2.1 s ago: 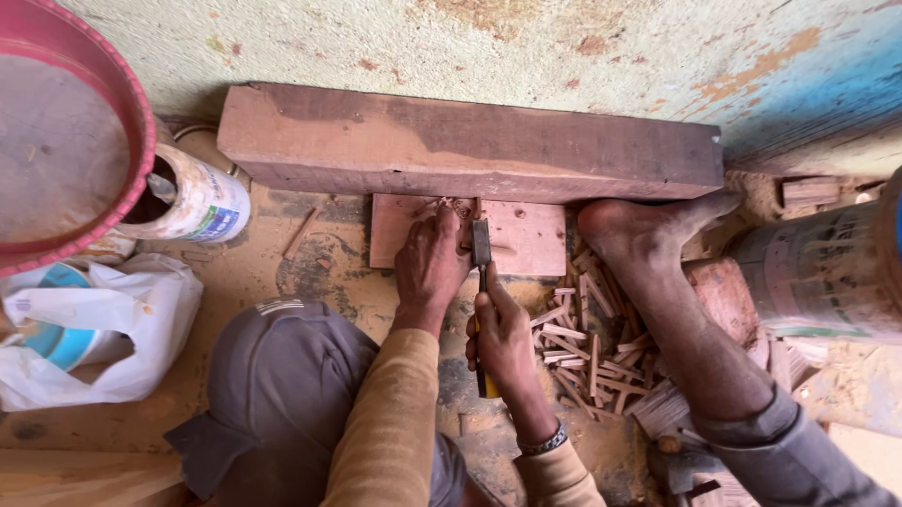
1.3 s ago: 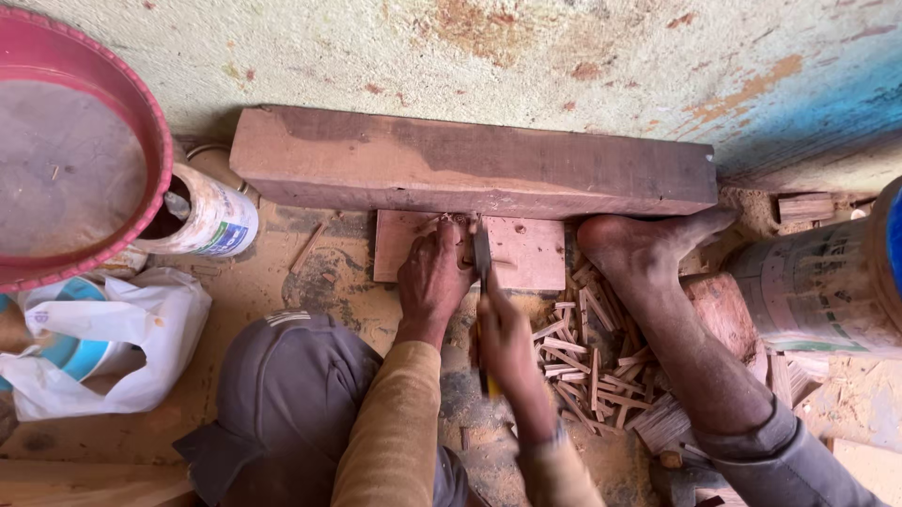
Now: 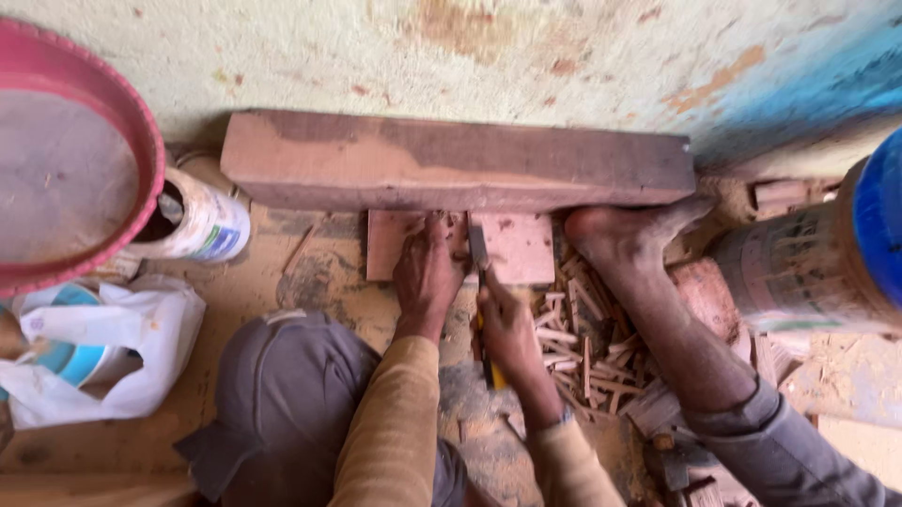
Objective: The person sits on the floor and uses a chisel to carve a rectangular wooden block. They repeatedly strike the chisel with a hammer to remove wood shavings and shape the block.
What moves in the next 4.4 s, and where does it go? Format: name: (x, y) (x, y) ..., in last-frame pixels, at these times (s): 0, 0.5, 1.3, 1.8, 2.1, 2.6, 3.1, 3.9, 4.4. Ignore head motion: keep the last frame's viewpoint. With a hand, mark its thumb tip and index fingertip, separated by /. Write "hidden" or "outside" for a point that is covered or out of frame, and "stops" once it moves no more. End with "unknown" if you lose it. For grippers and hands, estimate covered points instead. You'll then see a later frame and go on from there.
chisel with yellow and black handle: (485, 299) (524, 316) (532, 331) (525, 327) (521, 328) (503, 314) (491, 290) (488, 281) (519, 295)
left hand: (447, 249)/(433, 216) (470, 248)/(465, 220) (483, 261)/(450, 241) (466, 243)/(470, 235) (472, 259)/(478, 238) (482, 259)/(457, 205) (491, 252)/(452, 198) (484, 257)/(452, 202) (487, 262)/(451, 202)
right hand: (486, 290)/(491, 261) (521, 313)/(534, 277) (528, 342)/(537, 304) (520, 343)/(533, 296) (524, 345)/(529, 297) (502, 320)/(507, 280) (492, 287)/(495, 258) (488, 277)/(497, 247) (524, 293)/(527, 259)

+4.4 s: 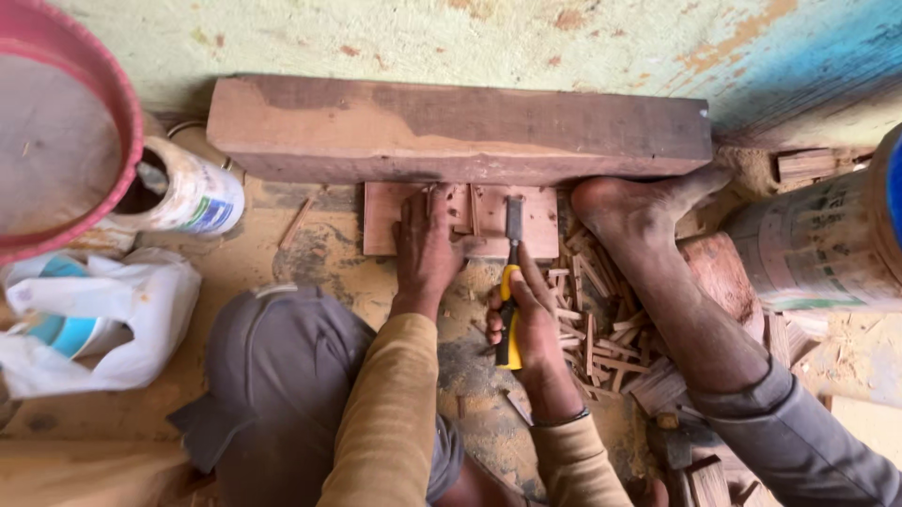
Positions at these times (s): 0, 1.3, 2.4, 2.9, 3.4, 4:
chisel with yellow and black handle: (512, 276) (493, 317) (473, 291) (473, 278) (472, 292) (477, 273)
left hand: (480, 242)/(443, 180) (466, 244)/(438, 195) (470, 233)/(427, 187) (466, 235)/(426, 187) (473, 220)/(426, 176) (477, 232)/(431, 188)
right hand: (516, 274)/(521, 238) (492, 318)/(498, 282) (474, 289)/(485, 260) (474, 276)/(486, 247) (474, 290)/(486, 261) (478, 267)/(486, 235)

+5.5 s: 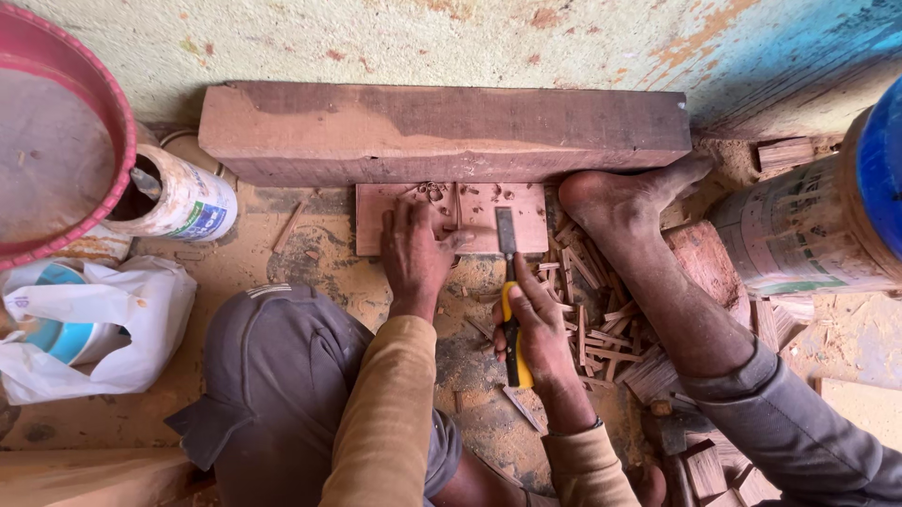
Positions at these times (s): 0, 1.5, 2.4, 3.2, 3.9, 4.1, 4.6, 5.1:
chisel with yellow and black handle: (510, 290) (462, 279) (469, 260) (535, 328) (556, 323) (560, 323) (589, 319) (748, 302)
thin wooden stick: (458, 206) (456, 198) (460, 196) (438, 195) (438, 193) (428, 191) (374, 196) (333, 250)
left hand: (468, 237)/(430, 211) (454, 230)/(413, 184) (464, 232)/(412, 181) (429, 206)/(425, 200) (431, 204)/(432, 189) (413, 205)/(417, 190) (358, 219)/(359, 187) (497, 328)/(487, 317)
right hand: (513, 290)/(521, 253) (460, 275)/(472, 245) (469, 255)/(473, 229) (539, 328)/(547, 288) (559, 323)/(570, 284) (563, 321)/(573, 280) (590, 312)/(603, 267) (734, 334)/(767, 275)

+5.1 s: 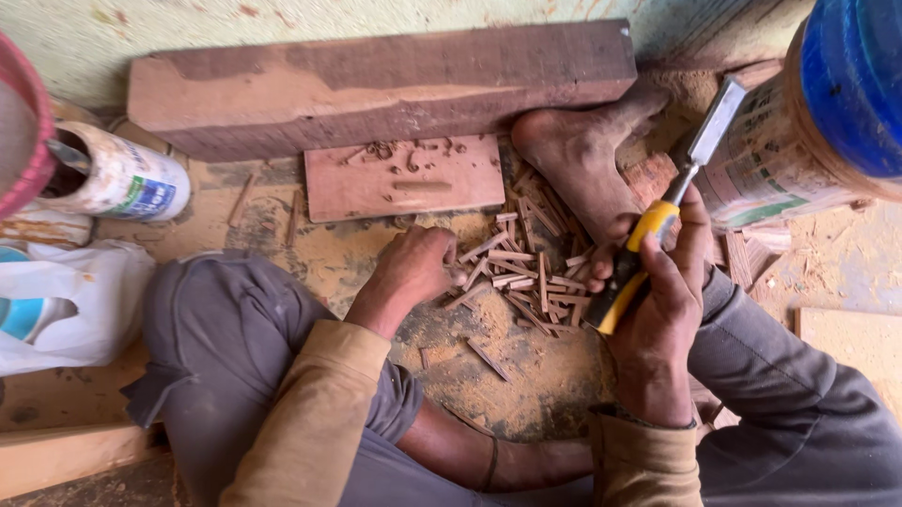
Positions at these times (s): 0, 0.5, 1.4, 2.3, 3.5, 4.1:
chisel with yellow and black handle: (662, 211) (607, 212) (556, 217) (537, 227) (523, 243) (532, 238)
thin wooden stick: (475, 273) (473, 240) (445, 159) (445, 160) (490, 249) (495, 242)
left hand: (456, 276)/(447, 267) (459, 262)/(459, 255) (455, 193)/(441, 118) (461, 190)/(432, 104) (486, 222)/(503, 215) (489, 215)/(494, 216)
right hand: (648, 242)/(682, 183) (592, 235)/(619, 182) (544, 240)/(564, 189) (523, 247)/(544, 201) (498, 270)/(498, 243) (505, 250)/(509, 232)

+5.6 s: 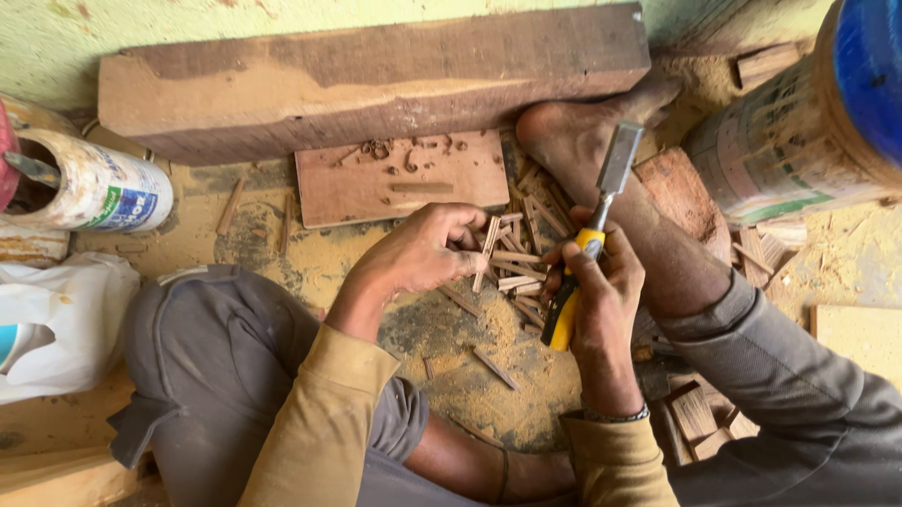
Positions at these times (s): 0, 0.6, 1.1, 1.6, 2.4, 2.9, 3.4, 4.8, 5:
chisel with yellow and black handle: (592, 237) (572, 242) (563, 243) (553, 246) (524, 252) (519, 254) (514, 255) (424, 259) (425, 258)
thin wooden stick: (485, 253) (465, 199) (389, 177) (412, 159) (414, 169) (419, 202) (410, 169) (410, 163) (410, 157)
left hand: (480, 266)/(486, 230) (463, 204)/(467, 155) (388, 184)/(384, 134) (405, 168)/(404, 157) (419, 203)/(399, 179) (419, 204)/(410, 195) (421, 198)/(400, 192) (401, 196)/(376, 154) (403, 197)/(376, 154)
right hand: (570, 245)/(574, 215) (552, 249)/(557, 218) (542, 250)/(548, 220) (534, 253)/(540, 222) (518, 282)/(530, 225) (511, 286)/(528, 227) (504, 280)/(518, 225) (420, 255)/(431, 222) (426, 260)/(434, 225)

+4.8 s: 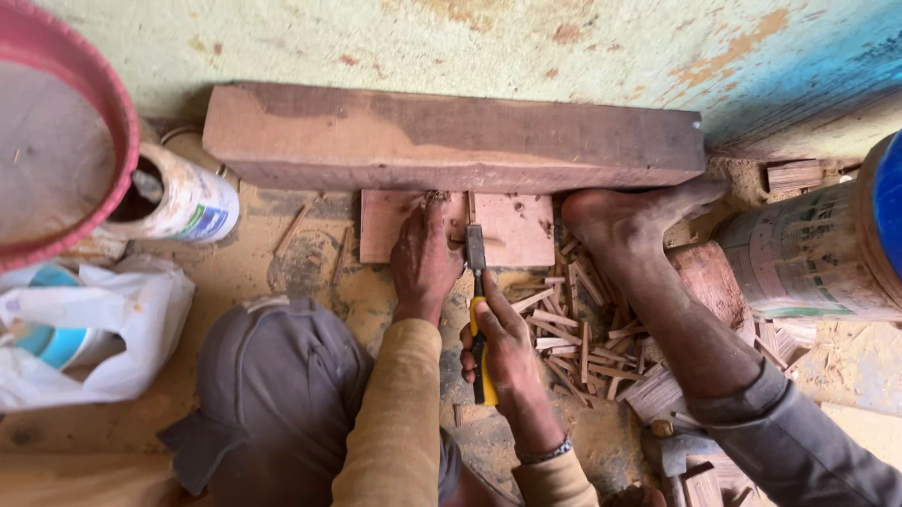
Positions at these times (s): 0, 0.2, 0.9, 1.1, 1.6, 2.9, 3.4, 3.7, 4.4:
chisel with yellow and black handle: (479, 308) (478, 307) (478, 288) (479, 288) (477, 278) (512, 321) (481, 323) (476, 309) (475, 291)
left hand: (456, 240)/(441, 198) (457, 241)/(441, 198) (459, 231)/(434, 189) (459, 230)/(436, 192) (443, 228)/(435, 194) (476, 253)/(435, 209) (459, 249)/(426, 197) (463, 240)/(427, 201) (454, 235)/(428, 198)
right hand: (479, 306)/(487, 272) (483, 311)/(489, 275) (477, 288)/(477, 254) (481, 289)/(483, 256) (479, 271)/(486, 243) (517, 320)/(517, 282) (483, 321)/(490, 286) (477, 308)/(483, 275) (473, 280)/(473, 247)

